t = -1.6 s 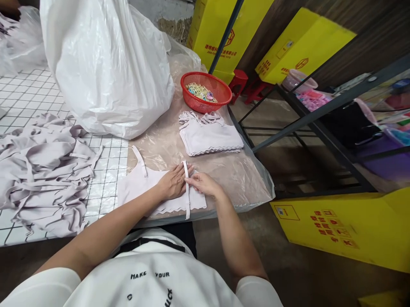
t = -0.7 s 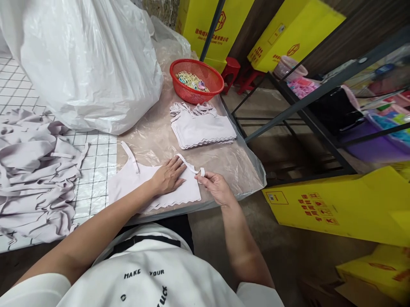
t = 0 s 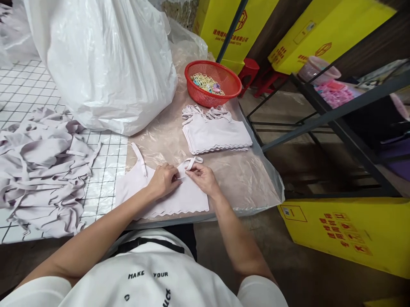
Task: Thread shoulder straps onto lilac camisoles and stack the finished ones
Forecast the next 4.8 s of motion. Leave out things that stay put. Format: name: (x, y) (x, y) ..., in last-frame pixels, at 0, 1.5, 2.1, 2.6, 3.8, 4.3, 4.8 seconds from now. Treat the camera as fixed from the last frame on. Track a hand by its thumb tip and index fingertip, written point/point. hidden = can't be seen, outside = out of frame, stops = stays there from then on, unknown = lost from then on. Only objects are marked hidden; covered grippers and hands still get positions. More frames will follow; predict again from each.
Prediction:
right hand: (185, 171)/(185, 170) (185, 178)/(184, 181) (181, 177)/(184, 178) (177, 176)/(179, 177) (180, 177)/(182, 177) (178, 176)/(182, 177) (193, 189)/(190, 182)

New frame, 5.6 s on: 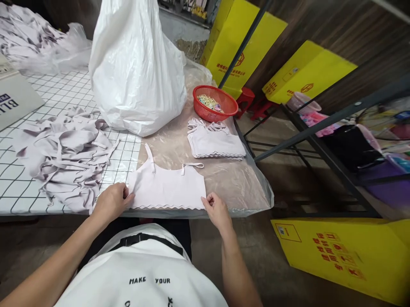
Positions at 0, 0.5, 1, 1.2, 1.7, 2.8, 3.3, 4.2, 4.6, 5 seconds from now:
lilac camisole: (168, 187) (190, 194) (241, 87) (228, 124) (222, 142) (216, 138) stops
left hand: (133, 194)/(124, 199) (144, 162)/(136, 158) (208, 83)/(204, 79) (204, 126)/(200, 123) (204, 147)/(199, 144) (229, 148)/(230, 146) (228, 152)/(229, 146) stops
right hand: (201, 196)/(207, 204) (251, 177)/(252, 176) (265, 98)/(268, 96) (250, 130)/(253, 129) (245, 148)/(245, 148) (222, 134)/(223, 133) (231, 120)/(231, 119) (225, 129)/(228, 129) unknown

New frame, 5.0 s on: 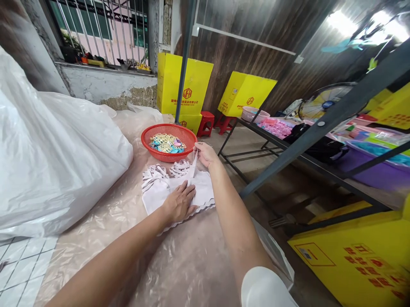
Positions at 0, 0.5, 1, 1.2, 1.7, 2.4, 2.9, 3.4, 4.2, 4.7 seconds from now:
lilac camisole: (175, 191) (175, 190) (182, 197) (182, 197) (180, 194) (180, 193) (170, 202) stops
left hand: (197, 207)/(196, 193) (196, 208)/(196, 193) (178, 199)/(180, 189) (169, 193)/(173, 181) (141, 177)/(141, 178) (153, 164)/(151, 161) (171, 197)/(175, 183) (80, 259)/(86, 254) outside (90, 301)/(101, 272)
right hand: (191, 143)/(195, 147) (191, 149)/(191, 146) (195, 175)/(195, 167) (199, 177)/(201, 170) (165, 213)/(158, 198) (165, 211)/(159, 195) (194, 186)/(196, 176) (189, 203)/(181, 187) outside/(73, 287) (98, 282)/(111, 276)

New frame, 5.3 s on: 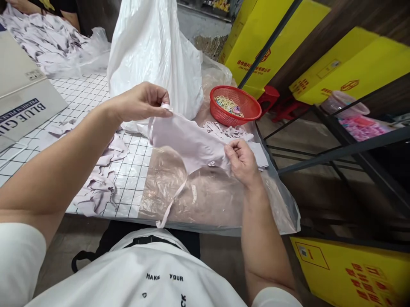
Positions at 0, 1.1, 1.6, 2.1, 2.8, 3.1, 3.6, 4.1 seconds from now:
lilac camisole: (189, 142) (195, 161) (185, 161) (174, 182) (162, 172) (171, 180) (173, 180) (170, 183)
left hand: (172, 113)/(165, 111) (173, 142)/(166, 146) (150, 165)/(150, 172) (159, 175)/(160, 172) (136, 149)/(134, 150) (130, 154)/(123, 155) (136, 178)/(129, 180) (140, 179)/(130, 175)
right hand: (224, 146)/(227, 150) (216, 155)/(223, 154) (219, 179)/(213, 180) (207, 186)/(204, 181) (185, 184)/(186, 183) (205, 173)/(210, 178) (202, 198)/(208, 201) (207, 198)/(206, 201)

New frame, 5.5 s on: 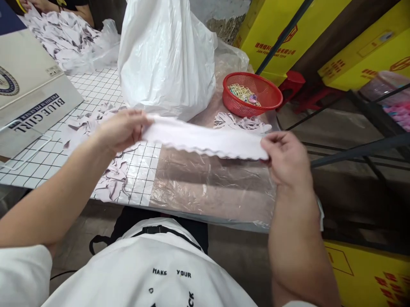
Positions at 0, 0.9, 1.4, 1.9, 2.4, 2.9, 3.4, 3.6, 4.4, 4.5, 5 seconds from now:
lilac camisole: (204, 140) (183, 190) (178, 187) (182, 187) stops
left hand: (152, 123)/(147, 129) (168, 158)/(164, 158) (167, 158)/(163, 156) (167, 157)/(161, 158) (167, 157)/(161, 159) (167, 156)/(161, 158) (166, 156)/(161, 159) (170, 157)/(161, 159) (166, 156)/(161, 158) stops
right hand: (257, 139)/(266, 139) (175, 156)/(178, 161) (169, 156)/(172, 164) (192, 197)/(187, 190) (186, 189)/(190, 192) (193, 187)/(192, 187) (205, 189)/(206, 191) (210, 185)/(209, 188) (195, 190)/(196, 186) (198, 193)/(200, 194) (201, 180)/(194, 186)

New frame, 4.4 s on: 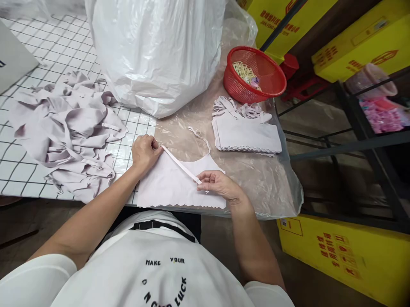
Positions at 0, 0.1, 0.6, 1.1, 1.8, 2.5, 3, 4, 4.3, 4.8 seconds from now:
left hand: (159, 146)/(154, 149) (160, 146)/(154, 149) (160, 148)/(154, 145) (195, 167)/(186, 173) (166, 173)/(165, 172) (169, 171)/(168, 173) (168, 171)/(167, 173) (162, 136)/(158, 128) (164, 124)/(159, 118) (164, 168)/(170, 152)
right hand: (196, 188)/(195, 182) (199, 192)/(199, 190) (202, 177)/(193, 182) (188, 162)/(180, 161) (174, 165)/(174, 164) (176, 170)/(177, 170) (173, 169)/(175, 169) (170, 164)/(175, 164) (172, 162)/(174, 164) (213, 170)/(213, 156)

